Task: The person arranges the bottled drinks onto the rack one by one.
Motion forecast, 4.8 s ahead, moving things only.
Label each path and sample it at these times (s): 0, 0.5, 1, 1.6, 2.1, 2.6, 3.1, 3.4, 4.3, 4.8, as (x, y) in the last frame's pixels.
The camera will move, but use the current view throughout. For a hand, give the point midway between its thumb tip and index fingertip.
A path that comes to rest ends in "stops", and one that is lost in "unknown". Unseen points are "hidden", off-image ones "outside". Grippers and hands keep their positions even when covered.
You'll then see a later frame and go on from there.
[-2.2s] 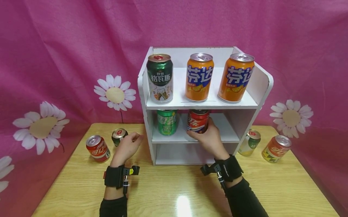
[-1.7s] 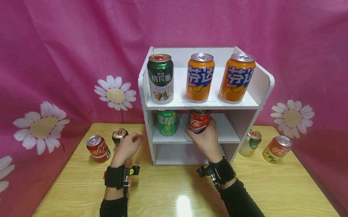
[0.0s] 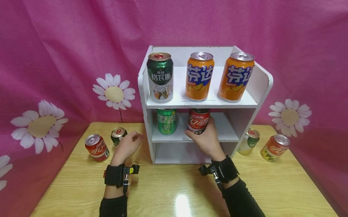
right hand: (196, 122) (196, 122) (195, 123) (194, 122) (199, 127) (222, 157) (256, 146) (257, 140) (248, 136) (247, 140)

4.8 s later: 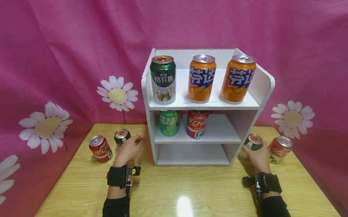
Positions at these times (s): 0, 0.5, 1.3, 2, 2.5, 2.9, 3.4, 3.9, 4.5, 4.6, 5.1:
green and yellow kvass can: (251, 146) (255, 143) (278, 143) (248, 144) (229, 132) (227, 129) (226, 127) (225, 125) stops
right hand: (249, 141) (253, 138) (274, 134) (242, 138) (226, 127) (224, 123) stops

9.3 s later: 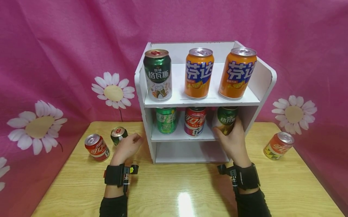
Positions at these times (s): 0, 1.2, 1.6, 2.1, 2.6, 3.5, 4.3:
red and yellow Coca-Cola can: (278, 146) (278, 146) (278, 146) (278, 146) (279, 147) (278, 147) (266, 155)
right hand: (224, 120) (237, 133) (259, 143) (281, 146) (280, 141) (276, 140) (261, 148)

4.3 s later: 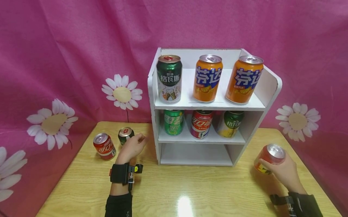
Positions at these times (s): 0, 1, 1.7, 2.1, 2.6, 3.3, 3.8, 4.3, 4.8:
red and yellow Coca-Cola can: (270, 159) (248, 163) (214, 163) (205, 159) (196, 156) (194, 154) (193, 153) (187, 153) (181, 153)
right hand: (265, 153) (242, 158) (210, 159) (201, 155) (194, 152) (192, 150) (190, 150) (185, 151) (179, 151)

